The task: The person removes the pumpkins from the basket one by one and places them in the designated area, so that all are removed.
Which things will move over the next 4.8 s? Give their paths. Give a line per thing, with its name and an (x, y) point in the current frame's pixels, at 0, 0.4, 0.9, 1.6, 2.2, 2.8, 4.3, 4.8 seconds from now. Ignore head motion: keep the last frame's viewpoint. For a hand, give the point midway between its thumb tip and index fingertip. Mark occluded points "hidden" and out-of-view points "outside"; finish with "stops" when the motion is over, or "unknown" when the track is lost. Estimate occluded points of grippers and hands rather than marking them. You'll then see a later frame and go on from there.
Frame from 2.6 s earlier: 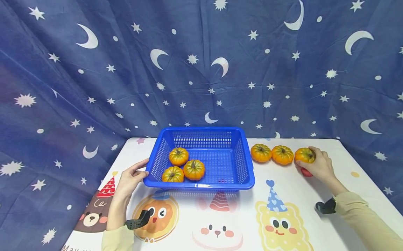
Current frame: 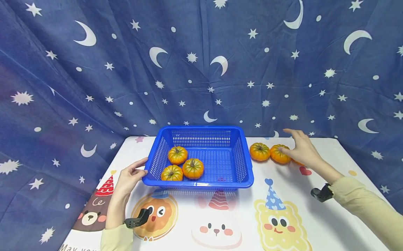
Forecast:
right hand: (281, 140) (268, 137) (249, 134) (223, 140) (202, 149) (191, 158) (189, 170) (189, 170)

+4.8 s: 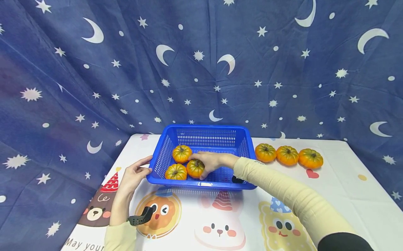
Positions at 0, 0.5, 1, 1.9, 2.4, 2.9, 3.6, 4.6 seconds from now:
small orange pumpkin: (196, 168) (195, 163) (198, 154) (227, 147) (245, 145) (259, 144) (270, 152) (270, 165)
right hand: (194, 170) (192, 164) (193, 156) (223, 149) (240, 147) (255, 143) (267, 151) (267, 164)

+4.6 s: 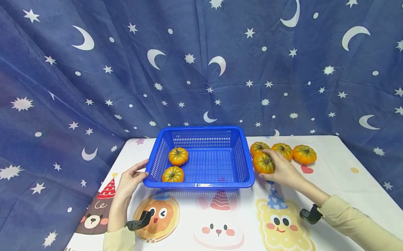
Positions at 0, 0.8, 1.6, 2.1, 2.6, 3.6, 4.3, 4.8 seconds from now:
right hand: (261, 162) (262, 166) (264, 166) (265, 165) (268, 161) (249, 145) (225, 139) (207, 139)

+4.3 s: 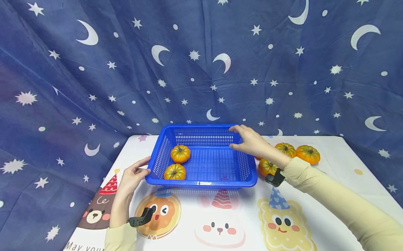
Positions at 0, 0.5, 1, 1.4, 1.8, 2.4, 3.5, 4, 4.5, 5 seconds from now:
small orange pumpkin: (181, 154) (181, 154) (181, 154) (181, 154) (181, 154) (178, 154) (177, 154) (181, 152) (191, 145) (204, 141)
right hand: (229, 138) (210, 138) (194, 140) (184, 144) (178, 147) (176, 152) (177, 155) (181, 153) (190, 146) (203, 142)

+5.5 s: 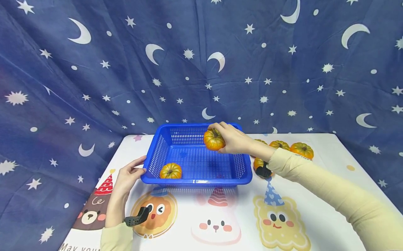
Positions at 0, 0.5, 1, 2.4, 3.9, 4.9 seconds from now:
small orange pumpkin: (214, 139) (230, 140) (246, 143) (283, 158) (286, 167) (284, 167)
right hand: (213, 141) (228, 142) (244, 144) (283, 158) (285, 166) (287, 162)

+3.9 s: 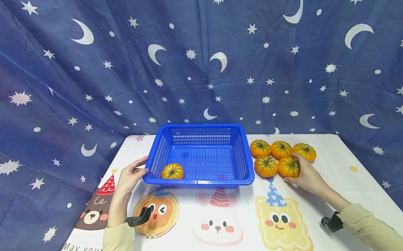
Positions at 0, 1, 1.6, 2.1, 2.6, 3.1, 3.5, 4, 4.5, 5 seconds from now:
right hand: (288, 166) (289, 163) (284, 153) (270, 143) (252, 137) (228, 137) (212, 142) (191, 150) (179, 161) (174, 171)

